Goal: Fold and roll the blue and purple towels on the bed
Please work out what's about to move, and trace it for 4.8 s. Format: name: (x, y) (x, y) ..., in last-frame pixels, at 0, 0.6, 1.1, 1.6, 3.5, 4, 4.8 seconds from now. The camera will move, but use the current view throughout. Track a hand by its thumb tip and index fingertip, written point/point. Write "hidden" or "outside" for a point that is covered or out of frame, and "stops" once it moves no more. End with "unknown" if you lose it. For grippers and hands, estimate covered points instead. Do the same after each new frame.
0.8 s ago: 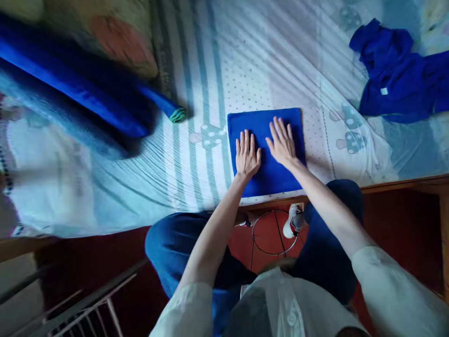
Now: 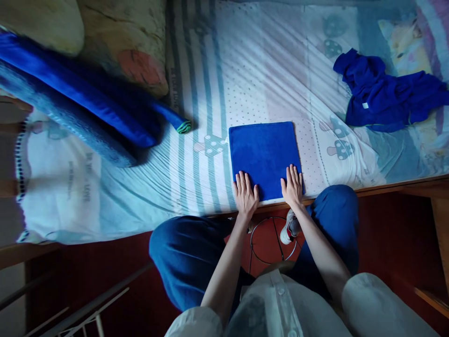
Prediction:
small square blue towel: (265, 160) (265, 160) (265, 160) (265, 160) (268, 170) (268, 163) (266, 163)
left hand: (256, 185)/(245, 171) (251, 137)/(242, 124) (252, 185)/(246, 171) (243, 202)/(238, 190) unknown
right hand: (283, 179)/(287, 165) (275, 136)/(280, 122) (280, 174)/(278, 161) (299, 190)/(293, 180) (304, 200)/(307, 202) (300, 194)/(300, 190) (299, 181)/(298, 180)

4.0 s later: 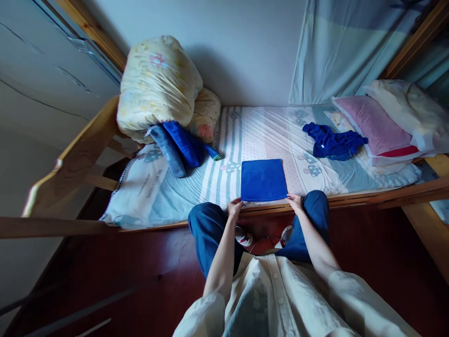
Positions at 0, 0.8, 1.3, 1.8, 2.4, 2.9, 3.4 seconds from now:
right hand: (285, 197)/(285, 196) (285, 191)/(285, 191) (284, 192)/(284, 195) (285, 191)/(285, 192) (284, 192)/(284, 194) (284, 192)/(284, 193) (279, 196)/(276, 192)

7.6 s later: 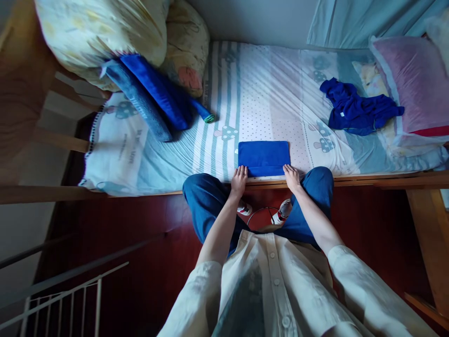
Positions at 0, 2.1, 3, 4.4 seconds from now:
left hand: (244, 177)/(247, 167) (236, 172)/(236, 170) (236, 172)/(237, 172) (243, 177)/(247, 166)
right hand: (287, 173)/(281, 166) (289, 168)/(292, 174) (288, 168)/(290, 174) (286, 174)/(280, 165)

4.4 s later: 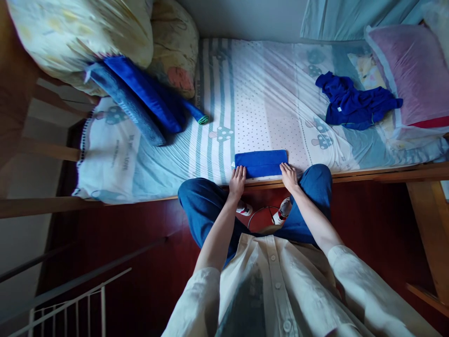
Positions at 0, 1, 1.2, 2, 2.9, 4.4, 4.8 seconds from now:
small square blue towel: (262, 164) (263, 170) (263, 168) (261, 165) (262, 164) (148, 103) (144, 95)
right hand: (285, 172)/(278, 164) (288, 176)/(282, 169) (287, 172)/(283, 166) (283, 160)/(286, 164) (286, 162)/(285, 156) (103, 90)/(124, 88) (104, 86)/(123, 82)

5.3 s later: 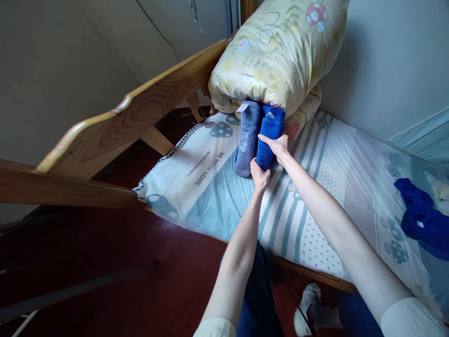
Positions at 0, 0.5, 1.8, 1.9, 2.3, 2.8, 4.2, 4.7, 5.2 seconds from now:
long blue towel: (429, 230) (429, 230) (429, 230) (429, 233) outside outside outside outside outside
left hand: (267, 170)/(257, 156) (270, 171)/(265, 154) (310, 253)/(323, 238) (308, 253)/(322, 237) (310, 251)/(321, 236) (399, 335)/(390, 313) unknown
right hand: (257, 134)/(266, 133) (269, 150)/(281, 139) (419, 237)/(425, 231) (420, 233)/(426, 228) (448, 256)/(443, 248) outside outside outside outside

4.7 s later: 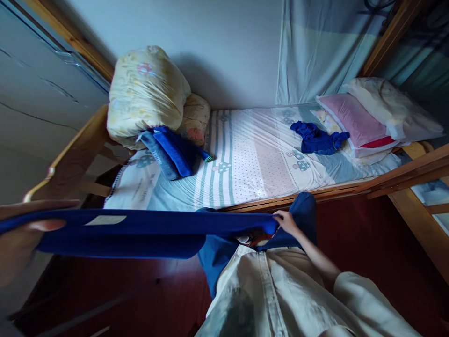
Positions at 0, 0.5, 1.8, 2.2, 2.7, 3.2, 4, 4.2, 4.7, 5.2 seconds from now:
long blue towel: (158, 231) (219, 219) (251, 199) (256, 181) (250, 154) (253, 170) (257, 175) (253, 175) stops
right hand: (273, 210)/(272, 210) (325, 202)/(325, 202) (355, 173)/(353, 171) (325, 153)/(321, 153) (312, 152)/(309, 151) (304, 178)/(299, 180) (308, 185)/(306, 186) (294, 183)/(291, 184) (243, 184)/(240, 176) (273, 177)/(270, 171)

